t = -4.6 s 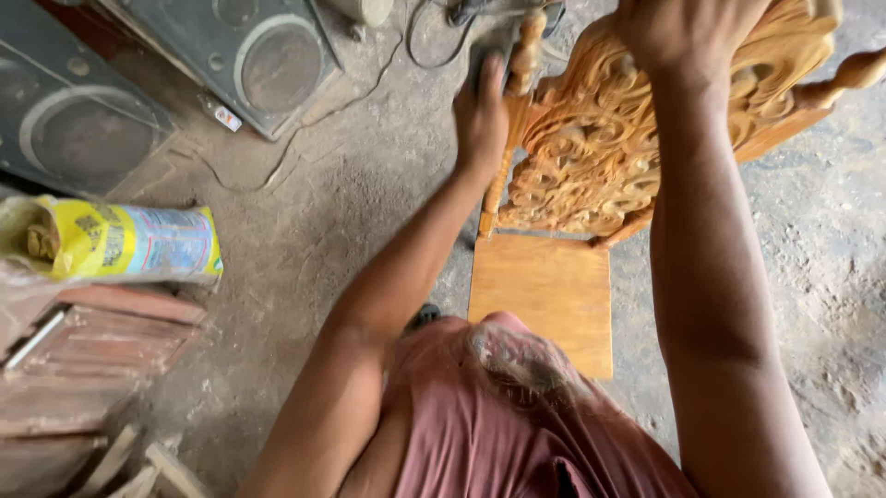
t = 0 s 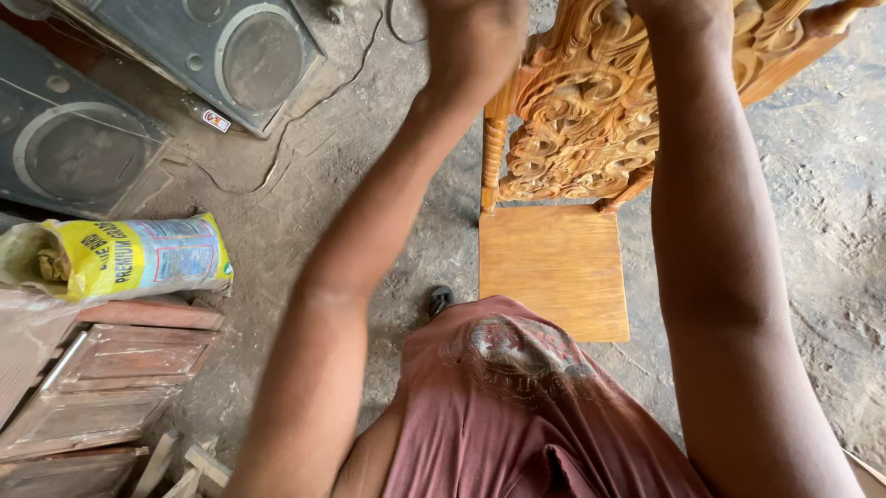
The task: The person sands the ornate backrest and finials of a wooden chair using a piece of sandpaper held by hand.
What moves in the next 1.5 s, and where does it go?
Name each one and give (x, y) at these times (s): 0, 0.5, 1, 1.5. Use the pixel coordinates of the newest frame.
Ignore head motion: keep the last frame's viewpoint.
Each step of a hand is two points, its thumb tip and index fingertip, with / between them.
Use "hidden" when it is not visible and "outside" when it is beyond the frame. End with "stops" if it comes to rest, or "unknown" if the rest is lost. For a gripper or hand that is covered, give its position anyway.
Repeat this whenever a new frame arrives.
folded sandpaper: hidden (475, 91) (511, 33) (501, 167)
left hand: outside/(480, 1) (491, 92)/(503, 59) (534, 50)/(545, 91) (509, 169)/(519, 188)

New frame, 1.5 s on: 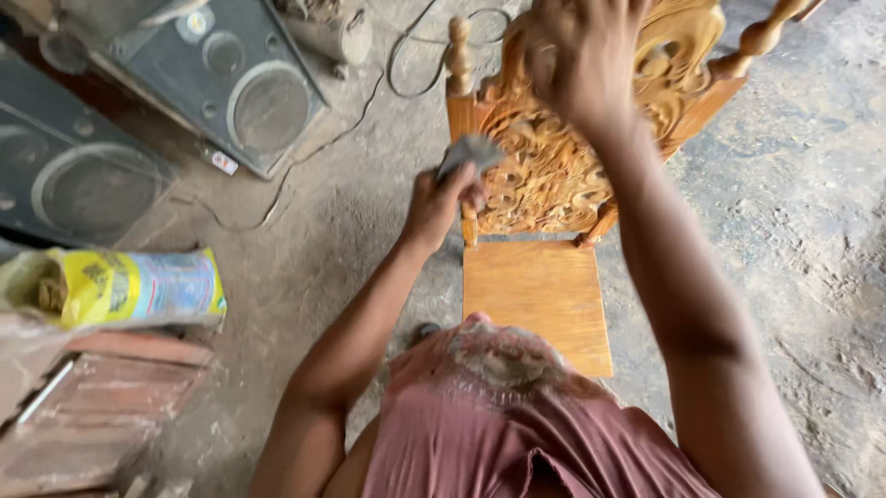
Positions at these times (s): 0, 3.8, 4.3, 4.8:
folded sandpaper: (469, 156) (676, 29) (677, 30) (705, 62)
carved wooden chair: (543, 187) hidden hidden (537, 135)
right hand: (542, 55)/(547, 41) (683, 11)/(656, 44) (708, 21)/(701, 16) (706, 51)/(708, 87)

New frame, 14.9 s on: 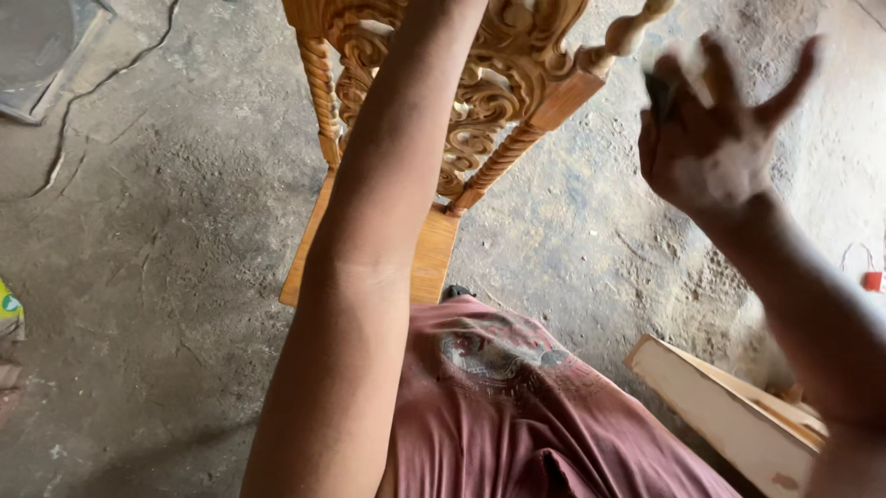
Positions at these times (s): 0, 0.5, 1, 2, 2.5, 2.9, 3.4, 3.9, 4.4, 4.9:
folded sandpaper: (658, 91) (593, 56) (569, 72) (535, 80) (616, 194) (659, 197) (664, 186) (664, 192) (649, 184) (684, 196)
carved wooden chair: hidden hidden (477, 183) (405, 189) stops
right hand: (623, 95)/(621, 69) (612, 76)/(614, 41) (598, 95)/(561, 84) (583, 34)/(559, 39) (640, 195)/(628, 193) (674, 200)/(672, 183) (672, 172)/(666, 159) (672, 180)/(670, 178) (651, 183)/(661, 178) (703, 211)/(688, 190)

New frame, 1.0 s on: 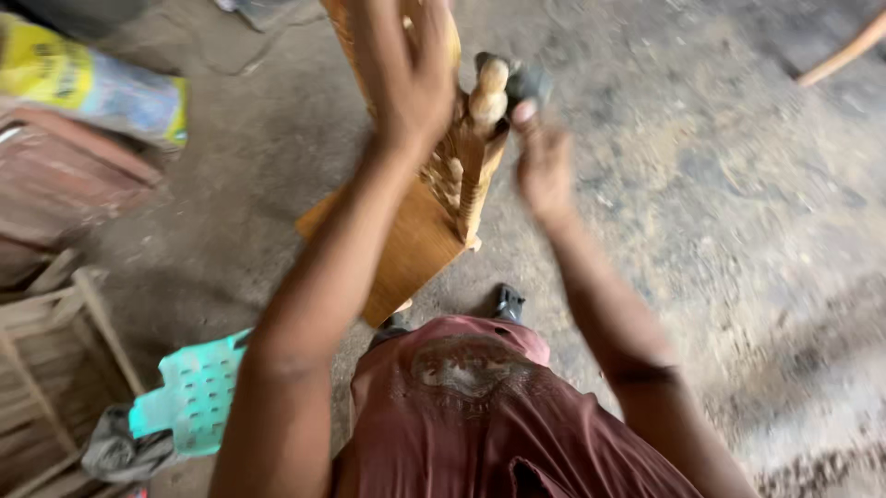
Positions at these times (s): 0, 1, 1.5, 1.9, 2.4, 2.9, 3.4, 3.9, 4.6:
folded sandpaper: (518, 83) (455, 70) (499, 203) (536, 219) (563, 219) (562, 225) (561, 217) (587, 240) (544, 64)
carved wooden chair: (432, 173) (391, 167) (391, 167) (391, 167) (391, 167) (391, 167) (391, 167) (391, 167) hidden
left hand: (483, 34)/outside (454, 69)/(455, 37) (482, 240)/(483, 215) (525, 227)/(514, 217) (533, 221)/(539, 227) (528, 231)/(541, 228) (567, 252)/(540, 223) (545, 247)/(543, 235) unknown
right hand: (533, 110)/(520, 98) (501, 35)/(491, 39) (513, 208)/(512, 207) (552, 229)/(557, 211) (579, 209)/(583, 195) (568, 213)/(574, 214) (568, 220)/(577, 216) (592, 260)/(582, 230) (565, 64)/(526, 66)

